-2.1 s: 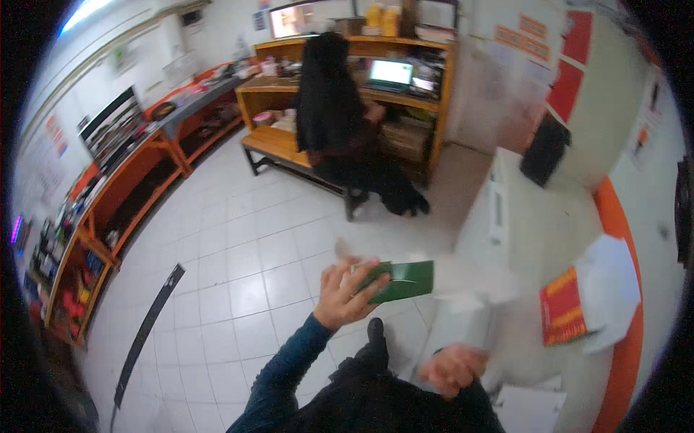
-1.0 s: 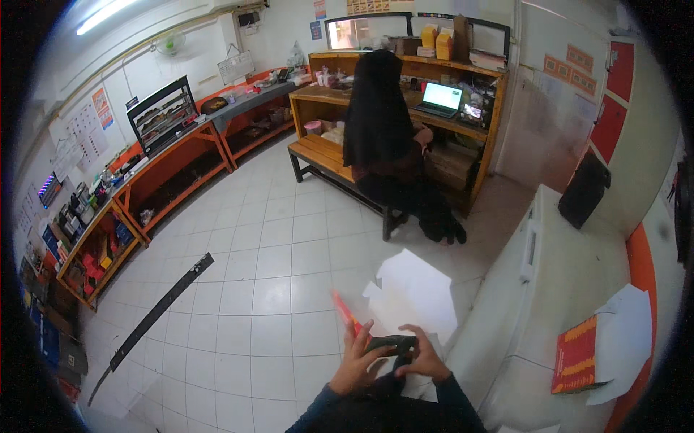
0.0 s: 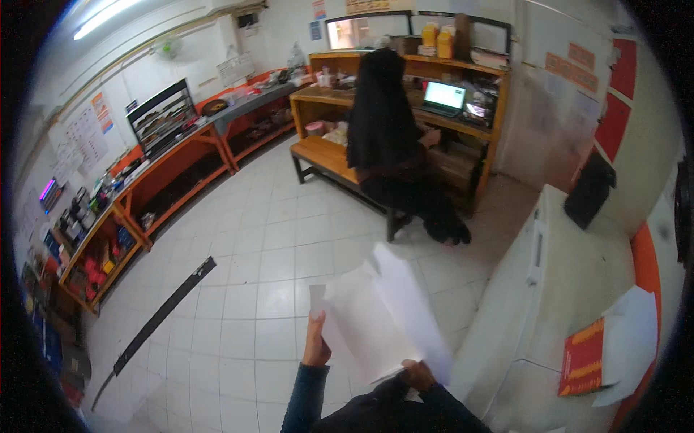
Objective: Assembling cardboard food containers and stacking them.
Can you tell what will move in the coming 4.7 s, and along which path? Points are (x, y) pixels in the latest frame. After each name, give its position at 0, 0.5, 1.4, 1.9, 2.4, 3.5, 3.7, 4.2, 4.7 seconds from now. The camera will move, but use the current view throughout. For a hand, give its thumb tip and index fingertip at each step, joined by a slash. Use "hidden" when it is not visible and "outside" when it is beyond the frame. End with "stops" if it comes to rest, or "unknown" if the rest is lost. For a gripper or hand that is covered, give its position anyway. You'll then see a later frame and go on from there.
red and green cardboard food box: (374, 323) (353, 320) (414, 322) (387, 320) (397, 334) (576, 304) (591, 307) (619, 349) (620, 348)
stack of nested red cardboard boxes: (588, 357) (588, 357) (588, 357) (588, 357) (588, 357) (588, 357) (588, 357) (588, 357) (593, 340)
left hand: (318, 312)/(330, 302) (382, 352)/(377, 338) (383, 347)/(374, 327) (381, 349)/(372, 329) (386, 353)/(389, 344) (526, 348)/(554, 305) (544, 327)/(564, 286) (605, 326)/(616, 316) (592, 334)/(605, 322)
right hand: (395, 367)/(400, 350) (398, 327)/(388, 319) (394, 328)/(382, 324) (393, 364)/(384, 348) (396, 350)/(404, 346) (538, 319)/(554, 303) (574, 348)/(606, 359) (595, 381)/(609, 397) (606, 337)/(616, 321)

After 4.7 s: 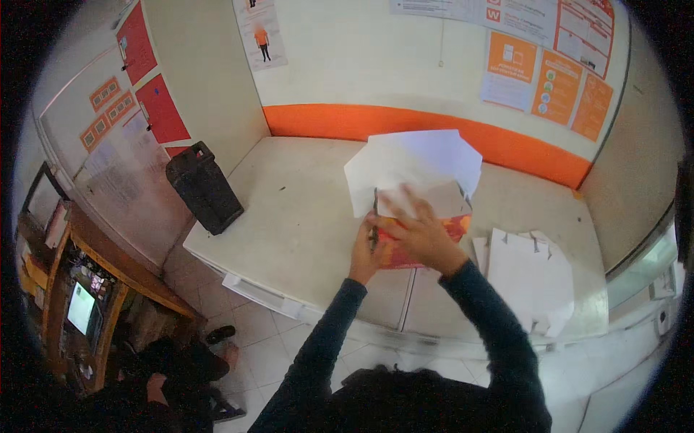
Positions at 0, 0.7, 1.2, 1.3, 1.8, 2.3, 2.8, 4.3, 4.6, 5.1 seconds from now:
red and green cardboard food box: (420, 200) (411, 200) (411, 204) (409, 203) (409, 204) stops
stack of nested red cardboard boxes: (407, 254) (415, 245) (413, 251) (418, 254) (424, 255) (405, 255) (404, 250) stops
red and green cardboard food box: (528, 281) (528, 281) (528, 281) (528, 281) (528, 281) (528, 281) (528, 281) (531, 275) (537, 273) (571, 259)
left hand: (385, 238)/(375, 217) (379, 244)/(378, 235) (396, 231)/(399, 214) (430, 235)/(439, 225) (429, 251)/(442, 232) (364, 245)/(367, 239) (365, 207)/(372, 194) (485, 301)/(483, 296) (511, 278)/(509, 271) (541, 277)/(547, 267)
right hand: (405, 230)/(390, 215) (382, 235)/(373, 227) (432, 248)/(450, 230) (437, 249)/(452, 234) (435, 254)/(451, 231) (441, 256)/(442, 242) (447, 206)/(440, 205) (521, 306)/(518, 307) (534, 285)/(533, 286) (566, 274)/(567, 271)

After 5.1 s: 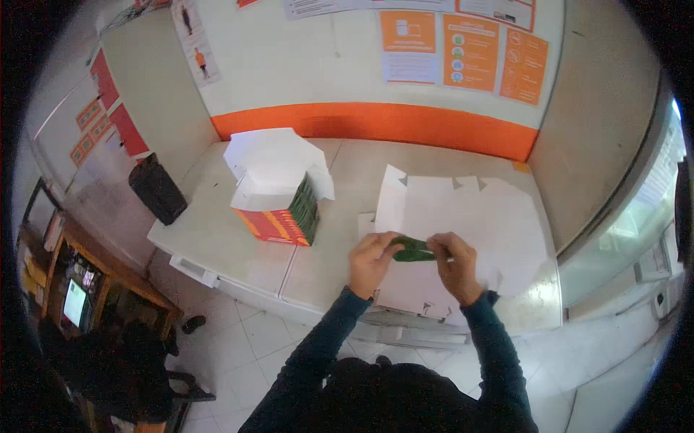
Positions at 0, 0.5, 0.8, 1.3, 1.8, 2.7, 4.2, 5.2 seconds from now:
red and green cardboard food box: (450, 229) (294, 296) (215, 356) (219, 421) (218, 418) outside (188, 411) (208, 244)
left hand: (398, 248)/(399, 236) (291, 311)/(281, 294) (247, 389)/(220, 383) (285, 423)/(265, 417) (267, 427)/outside (284, 418)/(265, 423) (242, 426)/(218, 426) (242, 302)/(191, 267)
right hand: (432, 246)/(430, 241) (319, 322)/(310, 313) (295, 364)/(285, 340) (255, 405)/(244, 397) (285, 407)/(254, 397) (249, 399)/(241, 401) (255, 403)/(239, 405) (279, 252)/(295, 202)

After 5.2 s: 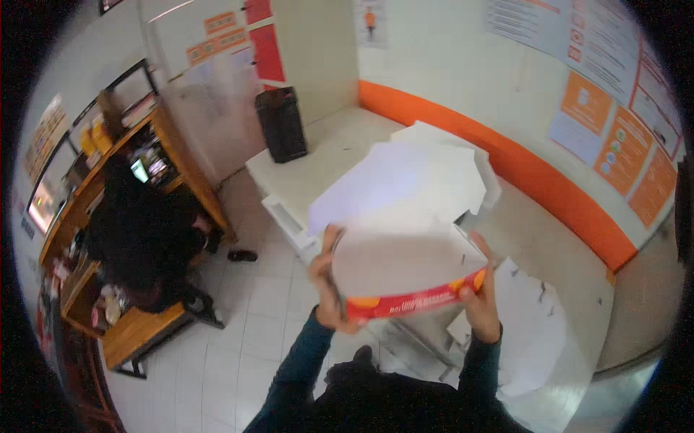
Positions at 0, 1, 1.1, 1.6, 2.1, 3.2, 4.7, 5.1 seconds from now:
stack of nested red cardboard boxes: (483, 195) (483, 195) (483, 195) (390, 190) (414, 198) (415, 220) (415, 225) (418, 225)
red and green cardboard food box: (403, 251) (426, 185) (430, 187) (431, 181) (431, 179) (430, 192) stops
left hand: (378, 310)/(336, 247) (384, 199)/(388, 179) (388, 203)/(390, 180) (395, 207)/(389, 185) (413, 200)/(417, 179) (383, 208)/(388, 203) (389, 170)/(397, 167) (453, 339)/(471, 322)
right hand: (453, 283)/(480, 237) (436, 219)/(467, 202) (441, 219)/(469, 202) (403, 210)/(399, 177) (438, 226)/(464, 212) (440, 234)/(451, 229) (466, 213)/(467, 203) (469, 364)/(484, 341)

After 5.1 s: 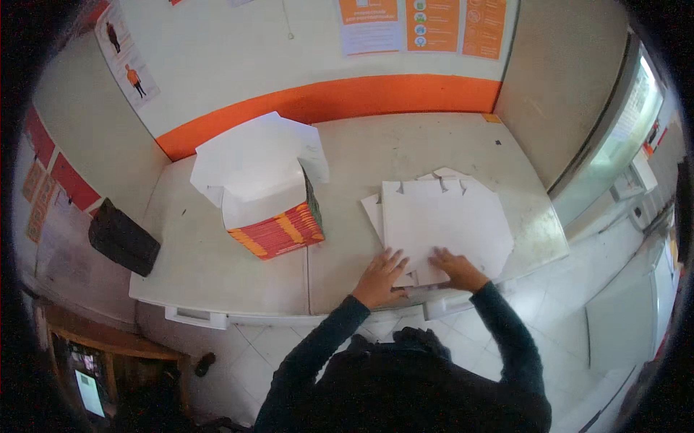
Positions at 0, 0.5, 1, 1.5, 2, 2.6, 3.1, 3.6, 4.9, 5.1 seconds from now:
red and green cardboard food box: (445, 229) (444, 221) (473, 208) (383, 339) (345, 416) (346, 420) (349, 420) (344, 416) (330, 425) (333, 432)
left hand: (402, 285)/(402, 260) (407, 242)/(403, 239) (430, 234)/(428, 229) (369, 405)/(374, 414) (393, 417)/(372, 429) (399, 413)/(382, 415) outside outside (375, 424)/outside (373, 422)/outside
right hand: (436, 287)/(430, 261) (456, 231)/(456, 234) (458, 217)/(460, 215) (459, 333)/(456, 323) (363, 406)/(331, 409) (365, 409)/(355, 404) (383, 402)/(359, 410) (385, 377)/(373, 379) (343, 426)/(342, 431) (355, 432)/outside

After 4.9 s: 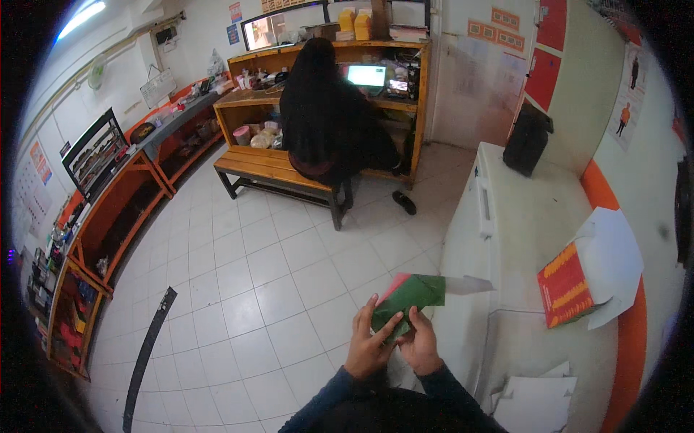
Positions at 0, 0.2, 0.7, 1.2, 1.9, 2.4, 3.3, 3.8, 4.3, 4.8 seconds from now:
stack of nested red cardboard boxes: (566, 287) (566, 287) (566, 287) (566, 287) (566, 287) (566, 287) (566, 287) (552, 319) stops
red and green cardboard food box: (418, 298) (408, 298) (397, 296) (403, 308) (450, 302) (533, 269) (603, 272) (582, 288) stops
left hand: (398, 337)/(400, 313) (401, 337)/(393, 309) (373, 336)/(369, 312) (383, 337)/(379, 325) (446, 354)/(436, 312) (490, 273)/(503, 235) (581, 264)/(581, 243) (559, 279)/(556, 261) (554, 278)/(553, 266) (555, 272)/(556, 258)
right hand: (415, 309)/(402, 305) (407, 317)/(392, 310) (398, 345)/(390, 331) (402, 337)/(406, 322) (442, 325)/(449, 308) (548, 336)/(561, 319) (601, 313)/(606, 312) (582, 346)/(593, 350) (578, 337)/(591, 339) (581, 330)/(596, 334)

